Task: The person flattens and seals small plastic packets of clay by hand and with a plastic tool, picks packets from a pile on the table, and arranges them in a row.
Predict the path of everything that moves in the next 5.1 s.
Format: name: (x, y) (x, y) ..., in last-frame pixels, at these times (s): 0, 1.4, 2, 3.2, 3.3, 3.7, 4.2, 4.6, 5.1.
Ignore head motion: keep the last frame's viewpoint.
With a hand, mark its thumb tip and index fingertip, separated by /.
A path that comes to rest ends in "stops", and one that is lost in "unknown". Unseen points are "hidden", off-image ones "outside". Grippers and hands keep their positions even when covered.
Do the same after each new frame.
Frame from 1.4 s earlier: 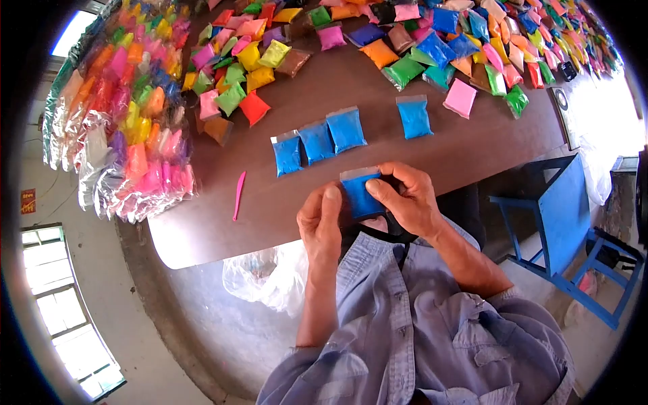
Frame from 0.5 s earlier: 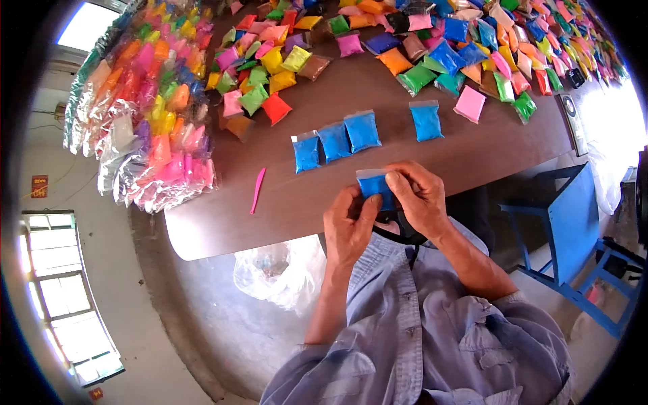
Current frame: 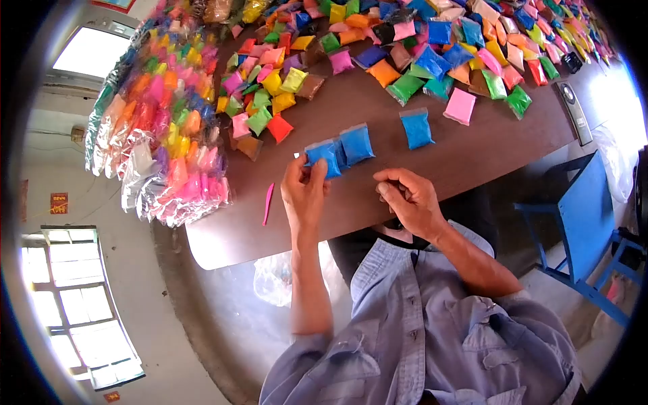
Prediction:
blue clay packet: (323, 159) (327, 153) hidden (281, 68) (301, 73) (368, 97) (427, 119) (430, 108) (430, 108)
left hand: (321, 159)/(316, 159) (338, 167)/(336, 155) (319, 171)/(315, 154) (270, 74)/(273, 80) (289, 76)/(291, 83) (349, 90)/(350, 90) (412, 113)/(414, 103) (304, 60)/(296, 58) (242, 56)/(234, 62)
right hand: (382, 188)/(378, 180) (383, 193)/(379, 185) (356, 245)/(353, 241) (313, 248)/(315, 248) (311, 247)/(315, 247) (316, 248)/(317, 246) (322, 247)/(321, 244) (318, 255)/(317, 252) (317, 243)/(310, 248)

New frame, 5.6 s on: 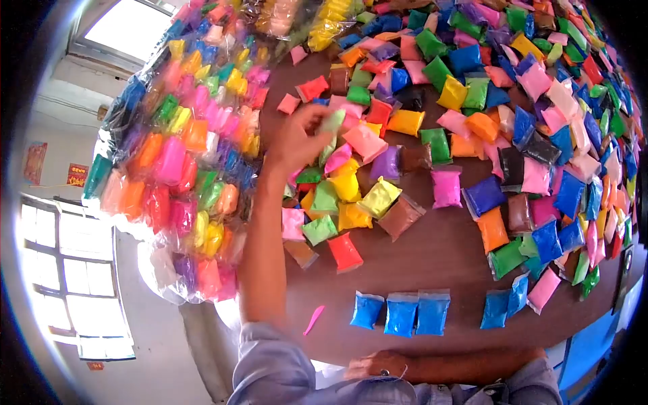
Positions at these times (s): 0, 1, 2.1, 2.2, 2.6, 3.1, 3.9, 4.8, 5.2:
dark blue clay packet: hidden (290, 139) (457, 335) (476, 324) (474, 312) (545, 244) (563, 230) stops
pale yellow clay packet: (380, 197) (380, 197) (380, 197) (380, 197) (380, 197) (380, 197) (380, 197) (380, 197) (407, 217)
yellow clay packet: (354, 217) (354, 217) (354, 217) (354, 217) (354, 217) (354, 217) (354, 217) (354, 217) (375, 262)
left hand: (329, 134)/(331, 115) (284, 156)/(285, 132) (386, 367)/(383, 355) (380, 361)/(377, 354) (375, 359)/(374, 354) (377, 360)/(376, 359) (375, 354)/(373, 350) (339, 153)/(313, 136) (395, 194)/(380, 164)

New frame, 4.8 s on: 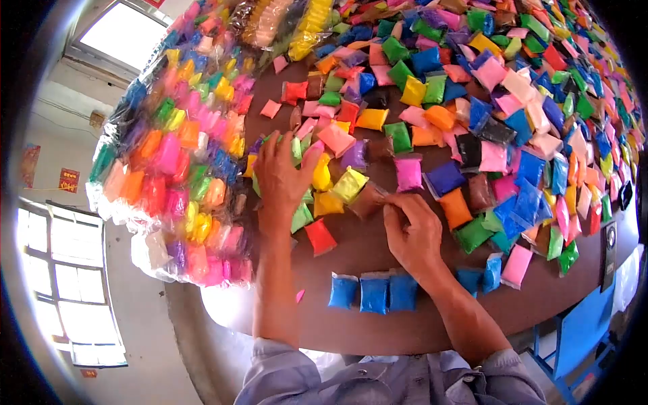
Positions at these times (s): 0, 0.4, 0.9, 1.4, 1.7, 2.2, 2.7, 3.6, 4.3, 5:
dark blue clay packet: hidden hidden hidden (276, 212) (276, 212) (277, 201) (271, 243) (339, 292) (476, 213) (505, 191)
pale yellow clay packet: (349, 184) (373, 200) stops
yellow clay packet: (328, 204) (347, 243) (343, 239) stops
left hand: (312, 147)/(290, 132) (361, 179)/(346, 153) (318, 205)/(293, 179) (273, 241)/(264, 228) (279, 240)/(268, 229) (283, 203)/(268, 194) (260, 257)/(262, 240) (331, 299)/(325, 285) (484, 233)/(469, 201) (360, 210)/(349, 193)
right hand: (391, 208)/(390, 199) (387, 208)/(387, 197) (388, 205)/(388, 196) (387, 205)/(387, 197) (387, 204)/(387, 198) (387, 206)/(387, 199) (387, 206)/(389, 197) (387, 206)/(388, 197) (409, 210)/(413, 207) (386, 208)/(386, 202)

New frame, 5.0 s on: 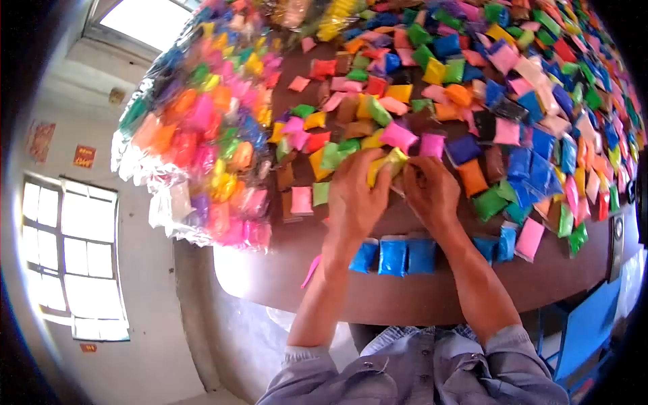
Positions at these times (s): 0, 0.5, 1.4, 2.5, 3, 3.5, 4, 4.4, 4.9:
blue clay packet: (485, 248) (485, 248) (485, 248) (485, 248) (485, 248) (466, 308) (467, 356) (467, 356) (491, 331)
dark blue clay packet: hidden hidden hidden (360, 108) (387, 170) (384, 200) (419, 262) (433, 299) (534, 242)
left hand: (386, 165)/(376, 150) (333, 129)/(311, 119) (322, 157)/(306, 139) (359, 103)/(355, 95) (387, 181)/(382, 165) (381, 223)/(378, 219) (417, 292)/(413, 284) (429, 323)/(424, 318) (472, 318)/(477, 300)
right hand: (409, 170)/(409, 165) (409, 168)/(410, 161) (410, 166)/(409, 160) (412, 166)/(414, 158) (401, 171)/(400, 161) (414, 227)/(406, 210) (434, 286)/(430, 270) (444, 322)/(443, 312) (552, 263)/(544, 259)

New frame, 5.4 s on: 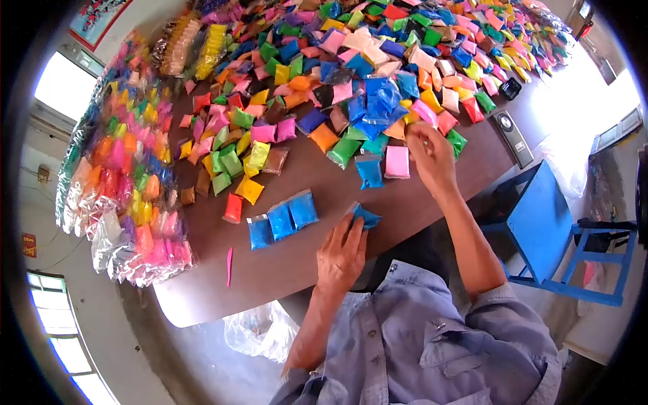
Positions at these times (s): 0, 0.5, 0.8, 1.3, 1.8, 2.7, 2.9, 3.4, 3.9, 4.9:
blue clay packet: (364, 217) (373, 213) (394, 170) (389, 158) stops
blue clay packet: hidden hidden hidden (289, 48) (289, 48) (286, 74) (275, 73) (279, 182) (314, 259) (307, 255)
left hand: (363, 235)/(359, 222) (363, 219)/(363, 210) (360, 205)/(356, 199) (310, 153)/(305, 148) (288, 61)/(279, 54) (289, 79)/(281, 72) (281, 73)/(272, 73) (275, 188)/(281, 188) (304, 252)/(309, 252) (292, 263)/(306, 262)
right hand: (410, 138)/(409, 133) (386, 224)/(380, 208) (403, 180)/(403, 173) (365, 201)/(363, 191) (273, 138)/(270, 132) (281, 144)/(280, 138) (281, 143)/(280, 138) (287, 172)/(285, 173) (316, 244)/(315, 245) (309, 240)/(312, 247)

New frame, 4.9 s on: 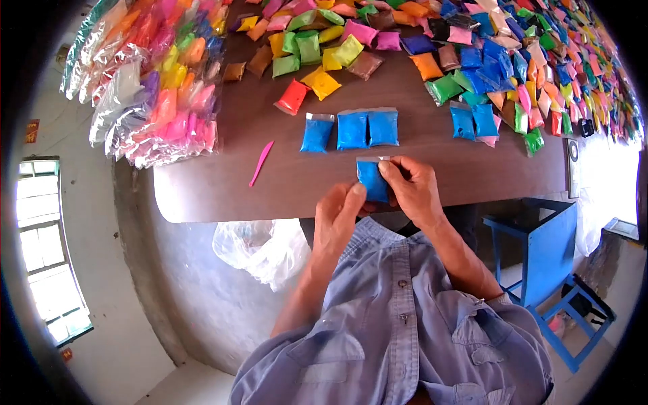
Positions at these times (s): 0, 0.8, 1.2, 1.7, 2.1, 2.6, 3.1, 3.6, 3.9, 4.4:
blue clay packet: (373, 179) (364, 187) (364, 192) (366, 199) (370, 188) (373, 182) (370, 179) (371, 184) (375, 191) (373, 197)
left hand: (357, 183)/(367, 187) (359, 187)/(363, 185) (354, 183)/(360, 185) (353, 182)/(359, 187) (361, 187)/(364, 193) (370, 195)/(369, 191) (371, 197)/(368, 194) (368, 198)/(368, 192) (368, 199)/(368, 195) (366, 193)/(368, 187)
right hand: (384, 163)/(380, 173) (371, 174)/(374, 182) (369, 184)/(369, 185) (370, 185)/(368, 186) (378, 171)/(375, 173) (380, 179)/(376, 171) (380, 186)/(382, 182) (378, 194)/(374, 179) (380, 189)/(377, 180) (379, 191)/(377, 185)

